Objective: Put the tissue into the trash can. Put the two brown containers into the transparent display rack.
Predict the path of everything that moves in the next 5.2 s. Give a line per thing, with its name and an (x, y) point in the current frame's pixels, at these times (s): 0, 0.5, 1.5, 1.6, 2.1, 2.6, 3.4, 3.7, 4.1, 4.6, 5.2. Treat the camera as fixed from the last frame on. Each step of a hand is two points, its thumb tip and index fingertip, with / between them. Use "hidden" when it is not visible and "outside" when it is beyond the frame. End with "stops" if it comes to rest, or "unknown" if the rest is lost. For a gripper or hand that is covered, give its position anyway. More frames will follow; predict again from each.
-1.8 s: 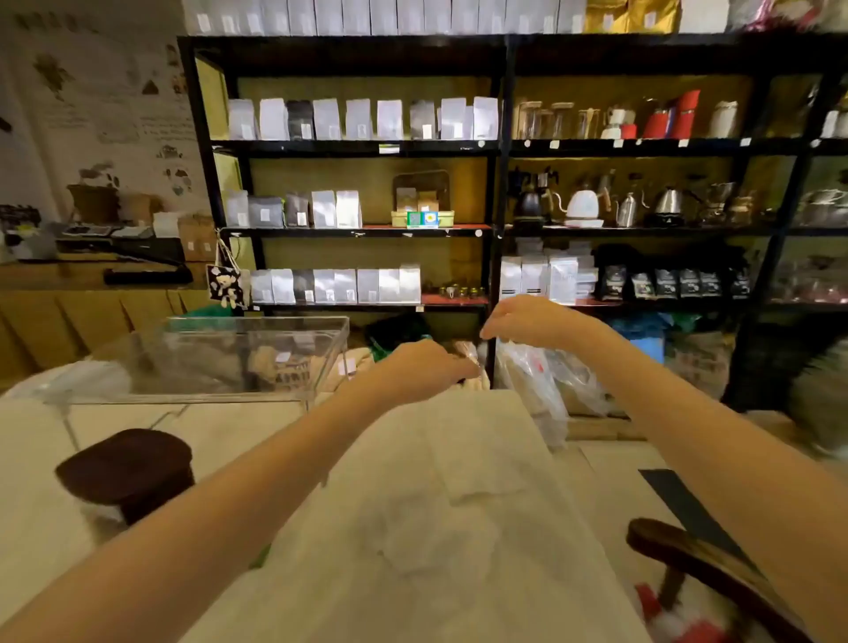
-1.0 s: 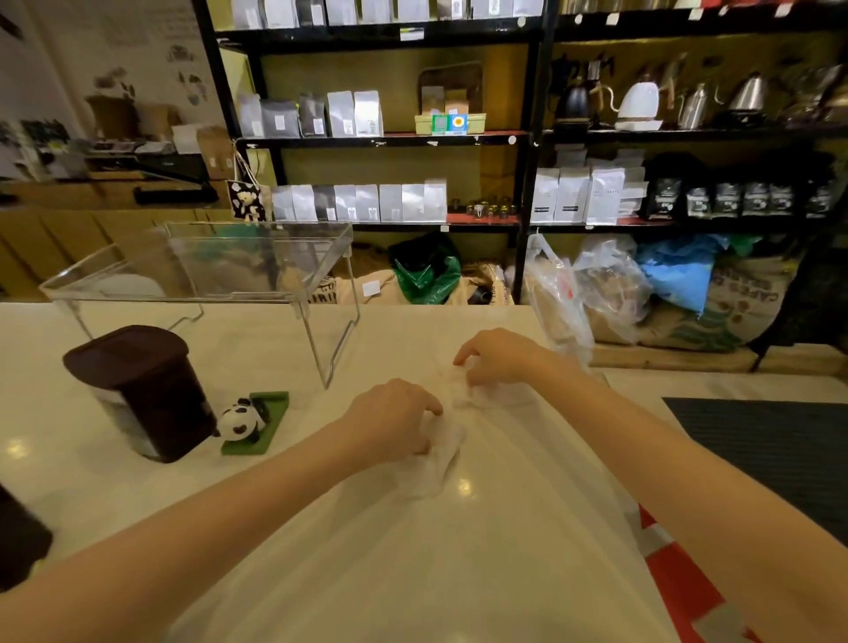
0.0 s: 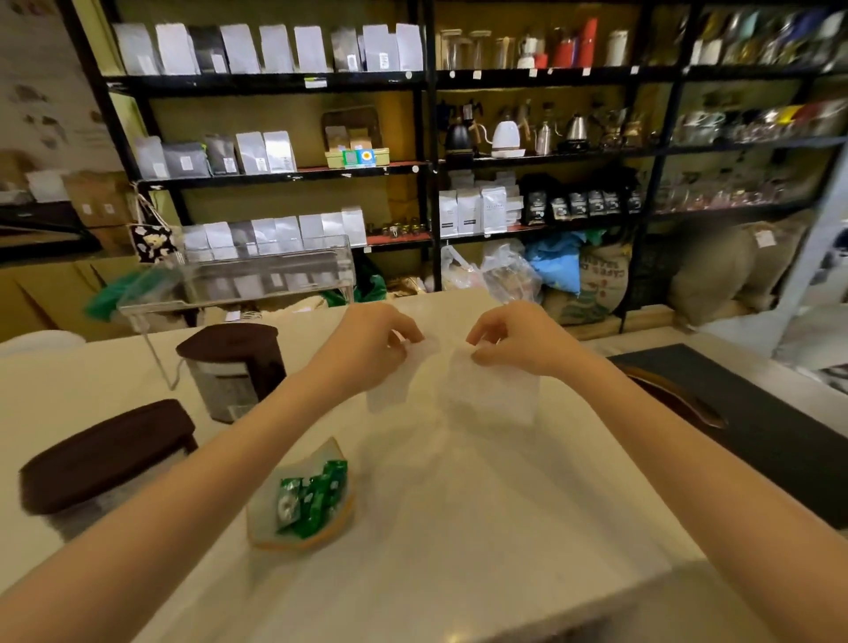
white tissue: (399, 377) outside outside outside outside outside hidden hidden hidden hidden hidden
white tissue: (490, 390) outside outside outside outside outside hidden hidden hidden hidden hidden
brown lidded container: (117, 475) (117, 475) (117, 475) (117, 475) (117, 475) (117, 475) (117, 475) (117, 475) (158, 479) (167, 472) (127, 271)
left hand: (402, 342)/(423, 330) outside/(551, 619) outside outside outside outside outside/(324, 634) (139, 563)/(109, 458) (127, 552)/(16, 440) (114, 523)/(107, 439) (91, 271)/(64, 226)
right hand: (469, 353)/(463, 343) (581, 568)/(562, 551) outside outside outside outside outside (277, 585)/(280, 536) (177, 478)/(195, 401) (179, 477)/(158, 451) (150, 250)/(138, 237)

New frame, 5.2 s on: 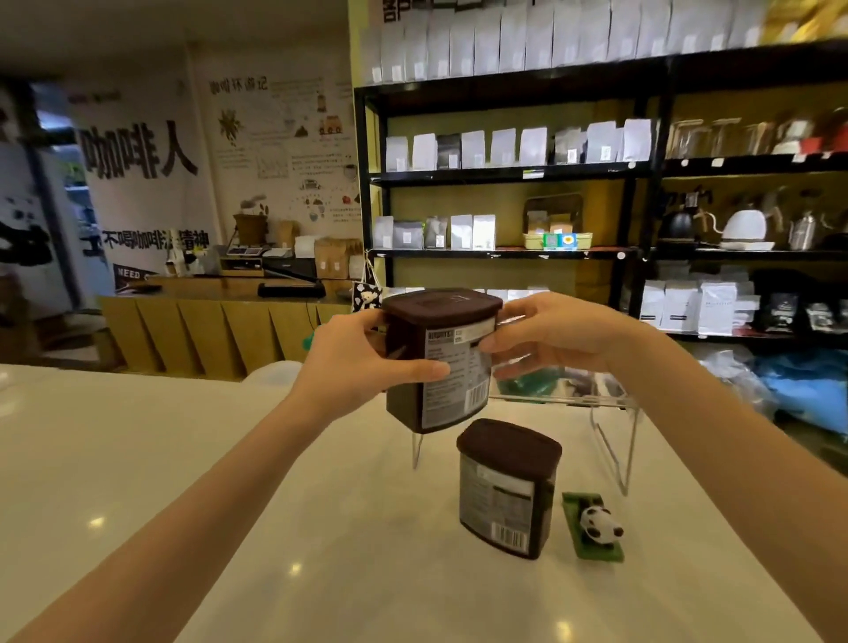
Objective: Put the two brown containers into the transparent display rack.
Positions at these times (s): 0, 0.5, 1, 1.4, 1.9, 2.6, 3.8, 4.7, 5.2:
brown lidded container: (441, 359) (456, 328) (447, 334) (448, 330) (447, 319) (444, 310) stops
brown lidded container: (507, 488) (507, 488) (507, 488) (507, 488) (507, 488) (507, 488) (514, 456) (509, 344) (507, 340)
left hand: (443, 367)/(419, 316) (477, 325)/(440, 306) (464, 339)/(432, 313) (463, 337)/(435, 315) (461, 326)/(435, 309) (469, 345)/(455, 321) (537, 455)/(510, 403) (505, 341)/(511, 312) (504, 336)/(480, 274)
right hand: (483, 350)/(470, 332) (480, 286)/(471, 299) (471, 289)/(461, 304) (486, 300)/(466, 319) (482, 309)/(464, 327) (497, 328)/(487, 336) (536, 395)/(535, 415) (528, 300)/(532, 324) (530, 319)/(528, 320)

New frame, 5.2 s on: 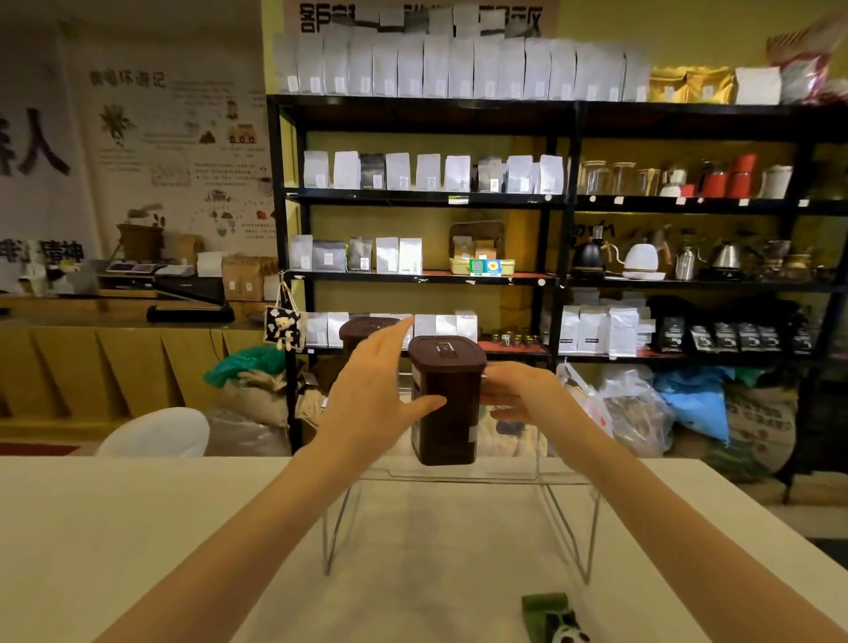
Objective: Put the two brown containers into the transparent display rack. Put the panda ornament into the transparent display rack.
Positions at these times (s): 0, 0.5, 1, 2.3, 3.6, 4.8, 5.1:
brown lidded container: (447, 399) (441, 391) (434, 373) (430, 366) stops
panda ornament on green base: (558, 624) (558, 624) (558, 624) (566, 640) (562, 392) (529, 387) (535, 384)
left hand: (445, 399)/(413, 317) (440, 371)/(447, 333) (434, 352)/(444, 321) (543, 608)/(558, 562) (526, 389)/(525, 379) (514, 398)/(506, 402) (522, 400)/(518, 394)
right hand: (475, 374)/(472, 372) (446, 429)/(455, 384) (435, 408)/(453, 370) outside/(546, 606) (590, 384)/(574, 358) (545, 378)/(542, 360) (550, 385)/(547, 356)

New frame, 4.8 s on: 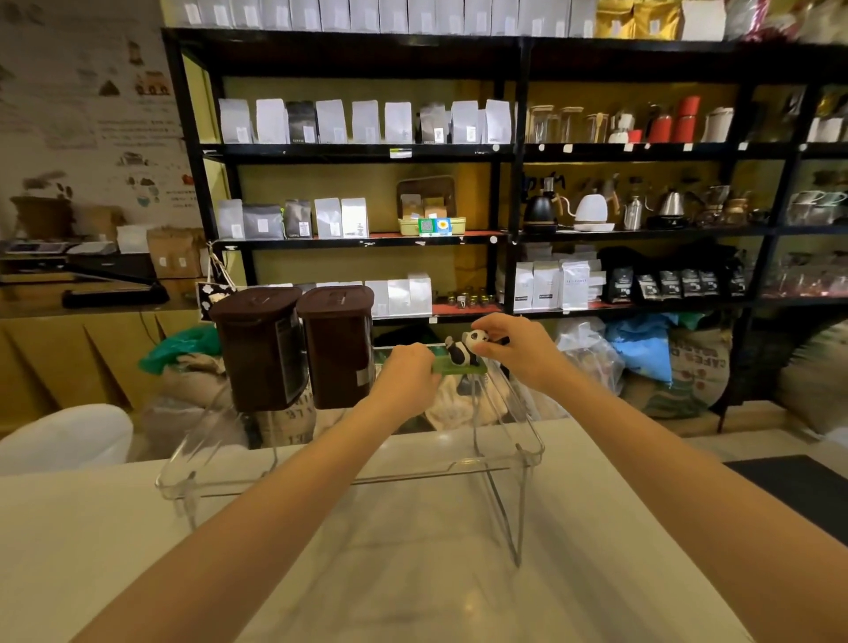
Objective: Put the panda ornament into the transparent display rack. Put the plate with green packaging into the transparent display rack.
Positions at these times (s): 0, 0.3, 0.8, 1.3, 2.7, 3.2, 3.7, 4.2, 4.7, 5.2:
orange-rimmed plate with green packets: outside outside outside outside (508, 520) (476, 381) (463, 388) (458, 377) stops
left hand: (438, 368)/(432, 372) (445, 370)/(444, 363) (469, 456)/(475, 400) outside (423, 549)/(425, 556) (427, 369)/(425, 366) (422, 373)/(421, 369) (413, 353)/(422, 365) (426, 356)/(431, 368) (438, 336)/(420, 357)
right hand: (473, 343)/(471, 323) (477, 351)/(476, 318) (531, 500)/(515, 421) outside outside (517, 392)/(513, 402) (497, 384)/(503, 400) (485, 367)/(485, 371) (486, 363)/(484, 361) (552, 413)/(540, 376)

